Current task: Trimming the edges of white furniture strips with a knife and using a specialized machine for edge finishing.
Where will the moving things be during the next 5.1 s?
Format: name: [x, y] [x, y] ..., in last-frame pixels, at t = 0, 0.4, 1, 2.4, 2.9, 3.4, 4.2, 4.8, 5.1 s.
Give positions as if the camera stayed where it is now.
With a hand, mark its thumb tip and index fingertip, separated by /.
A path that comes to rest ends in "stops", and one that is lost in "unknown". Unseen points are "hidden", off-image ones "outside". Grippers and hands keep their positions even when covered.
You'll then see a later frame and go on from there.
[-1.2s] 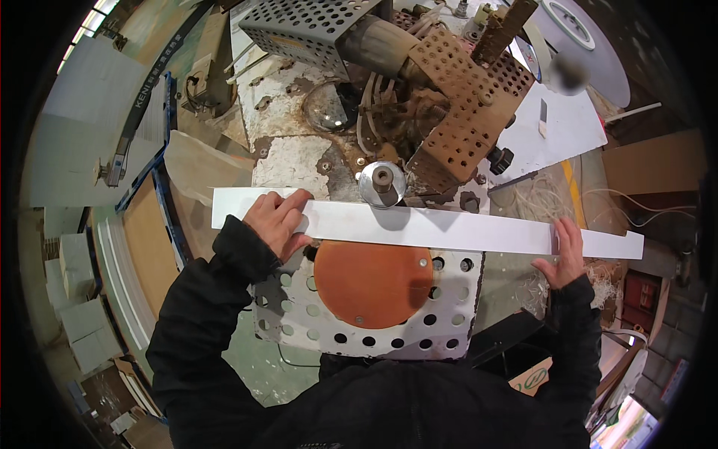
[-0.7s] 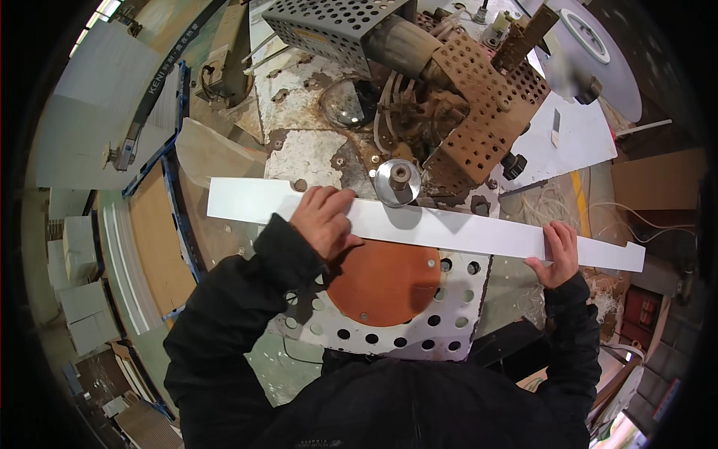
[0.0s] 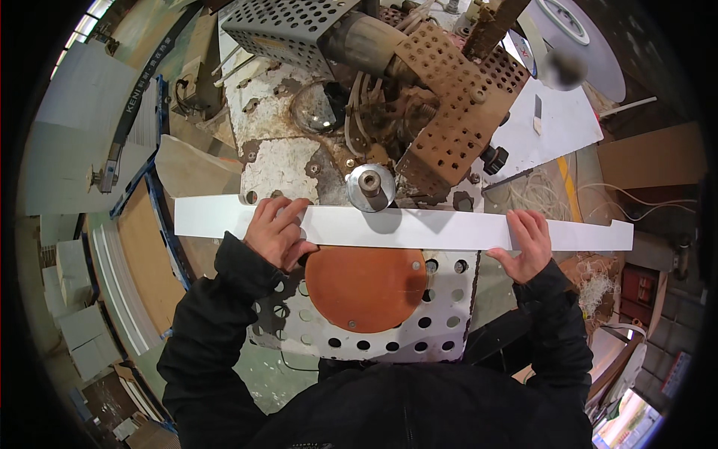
long white notched furniture strip: [424, 229] [408, 228] [388, 226] [366, 226] [357, 226] [342, 225] [390, 223] [325, 228] [338, 227]
left hand: [309, 249]/[293, 237] [292, 249]/[272, 240] [341, 249]/[323, 240] [310, 247]/[301, 198] [359, 249]/[343, 203] [346, 248]/[329, 203] [342, 251]/[325, 206] [328, 250]/[315, 205] [347, 251]/[337, 206]
right hand: [491, 251]/[513, 213] [475, 250]/[497, 211] [449, 248]/[471, 208] [501, 245]/[530, 204] [480, 245]/[511, 204] [458, 246]/[491, 203] [457, 242]/[496, 199] [530, 240]/[567, 205] [519, 239]/[558, 203]

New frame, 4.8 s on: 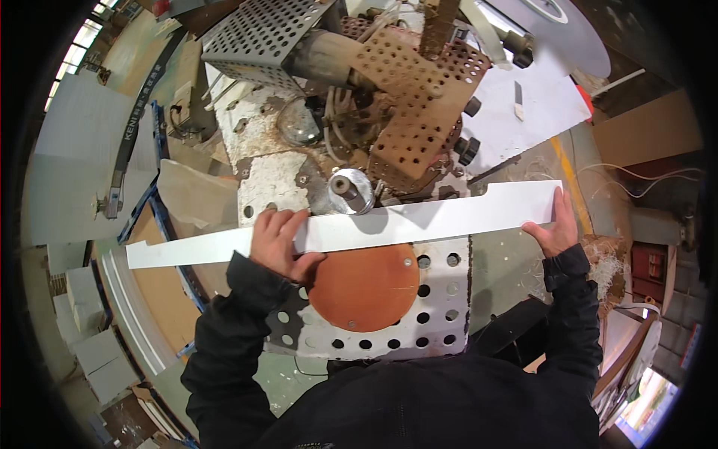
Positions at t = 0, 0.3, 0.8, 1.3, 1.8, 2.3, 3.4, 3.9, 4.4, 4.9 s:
long white notched furniture strip: [316, 235] [329, 232] [315, 234] [292, 236] [273, 240] [262, 244] [241, 271] [230, 282] [225, 289] [232, 303]
left hand: [321, 255]/[304, 214] [340, 254]/[325, 213] [325, 259]/[308, 215] [301, 260]/[284, 216] [282, 265]/[262, 221] [264, 270]/[245, 228] [347, 270]/[335, 221] [327, 279]/[314, 231] [310, 291]/[288, 238] [242, 315]/[226, 286]
right hand: [524, 227]/[558, 187] [512, 227]/[549, 186] [497, 229]/[532, 187] [492, 233]/[515, 192] [473, 236]/[497, 193] [450, 242]/[477, 197] [418, 249]/[443, 203] [400, 253]/[418, 204] [380, 261]/[397, 213] [364, 268]/[378, 223]

